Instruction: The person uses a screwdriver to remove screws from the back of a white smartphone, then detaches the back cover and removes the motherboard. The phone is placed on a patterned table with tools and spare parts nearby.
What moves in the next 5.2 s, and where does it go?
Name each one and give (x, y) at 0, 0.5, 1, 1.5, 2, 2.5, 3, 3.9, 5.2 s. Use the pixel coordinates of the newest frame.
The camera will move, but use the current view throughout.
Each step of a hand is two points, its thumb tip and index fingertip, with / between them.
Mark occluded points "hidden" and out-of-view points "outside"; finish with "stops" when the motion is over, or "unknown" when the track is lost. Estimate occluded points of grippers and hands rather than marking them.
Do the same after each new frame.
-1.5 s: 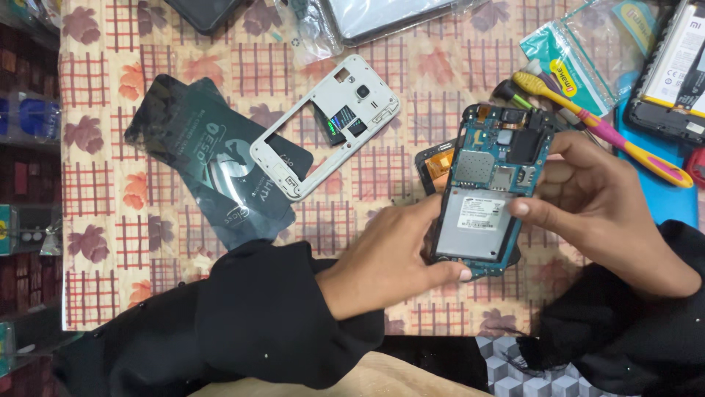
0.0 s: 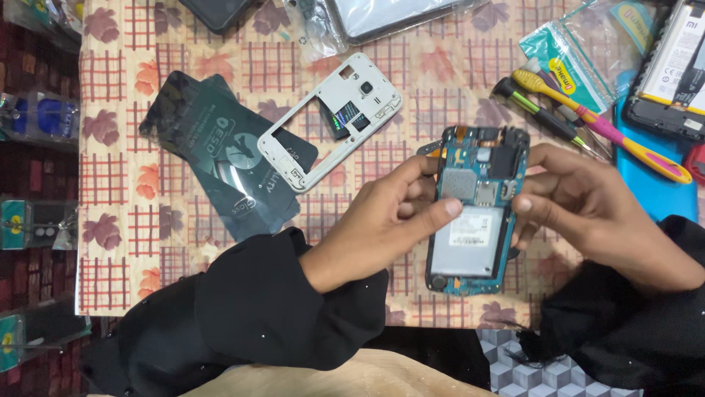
phone chassis with blue motherboard: (477, 211) (463, 227) (469, 236) (472, 239) (470, 235) (478, 208) (475, 202) (479, 197) (465, 237)
left hand: (457, 210)/(456, 174) (450, 206)/(457, 185) (453, 218)/(460, 191) (457, 223)/(464, 199) (454, 213)/(462, 193) (457, 279)/(453, 170) (456, 271)/(454, 162) (453, 277)/(454, 192) (440, 183)/(453, 182)
right hand: (525, 210)/(512, 187) (516, 219)/(489, 164) (513, 245)/(495, 176) (508, 250)/(493, 182) (518, 243)/(504, 183) (515, 218)/(511, 154) (514, 216)/(515, 150) (520, 211)/(524, 147) (513, 247)/(498, 181)

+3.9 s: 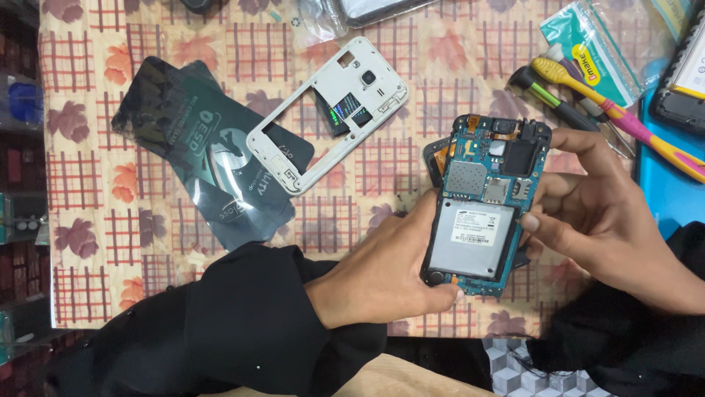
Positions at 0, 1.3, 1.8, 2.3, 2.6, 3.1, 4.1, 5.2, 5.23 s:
phone chassis with blue motherboard: (486, 205) (469, 248) (466, 252) (441, 214) (398, 148) (437, 189) (492, 213) stops
left hand: (456, 295)/(459, 200) (443, 194)/(459, 189) (445, 195)/(456, 188) (424, 186)/(426, 147) (371, 118)/(375, 74) (414, 166)/(415, 128) (428, 184)/(428, 162) (442, 187)/(438, 173) (442, 187)/(438, 173)
right hand: (531, 220)/(537, 150) (521, 257)/(506, 186) (520, 262)/(503, 191) (539, 220)/(524, 173) (491, 240)/(499, 159) (508, 223)/(502, 132) (528, 205)/(526, 137) (542, 202)/(528, 149) (542, 202)/(528, 148)

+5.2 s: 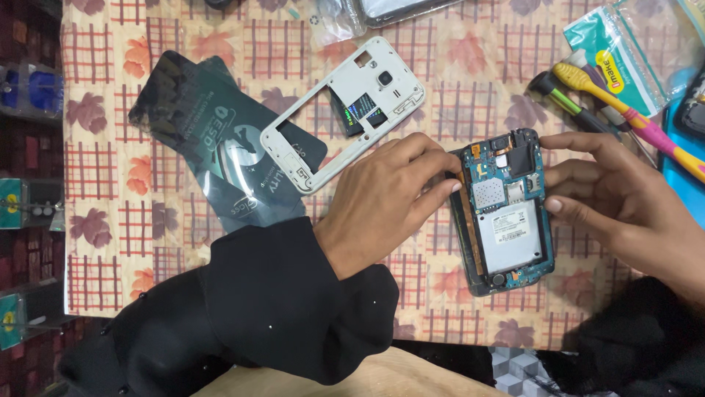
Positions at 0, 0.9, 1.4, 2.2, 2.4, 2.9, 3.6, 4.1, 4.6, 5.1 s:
phone chassis with blue motherboard: (506, 211) (504, 204) (494, 198) (492, 188) stops
left hand: (456, 187)/(452, 172) (465, 190)/(449, 165) (458, 185)/(453, 107) (451, 176)/(455, 110) (449, 179)/(453, 113) stops
right hand: (556, 205)/(543, 151) (544, 229)/(536, 138) (532, 261)/(534, 139) (532, 270)/(536, 240) (532, 276)/(540, 247) (536, 282)/(543, 253) (537, 278)/(536, 248) (540, 274)/(534, 248) (540, 271)/(539, 249) (539, 271)/(532, 239)

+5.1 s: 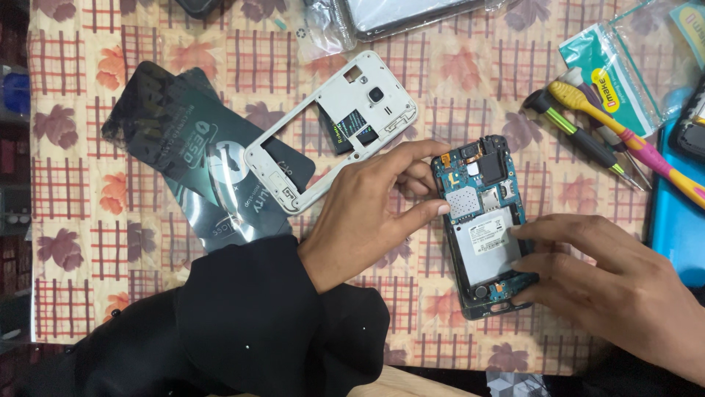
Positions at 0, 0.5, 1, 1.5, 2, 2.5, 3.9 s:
phone chassis with blue motherboard: (484, 221) (484, 224) (491, 232) (492, 235) (506, 231) (502, 232) (505, 239)
left hand: (444, 209)/(447, 147) (444, 215)/(450, 150) (447, 224)/(458, 159) (452, 224)/(464, 160) (429, 211)/(438, 179) (444, 209)/(439, 191) (456, 214)/(450, 197)
right hand: (532, 301)/(525, 269) (533, 288)/(526, 251) (536, 224)/(526, 205) (536, 227)/(532, 206) (548, 220)/(544, 199) (542, 224)/(535, 202) (534, 227)/(527, 205)

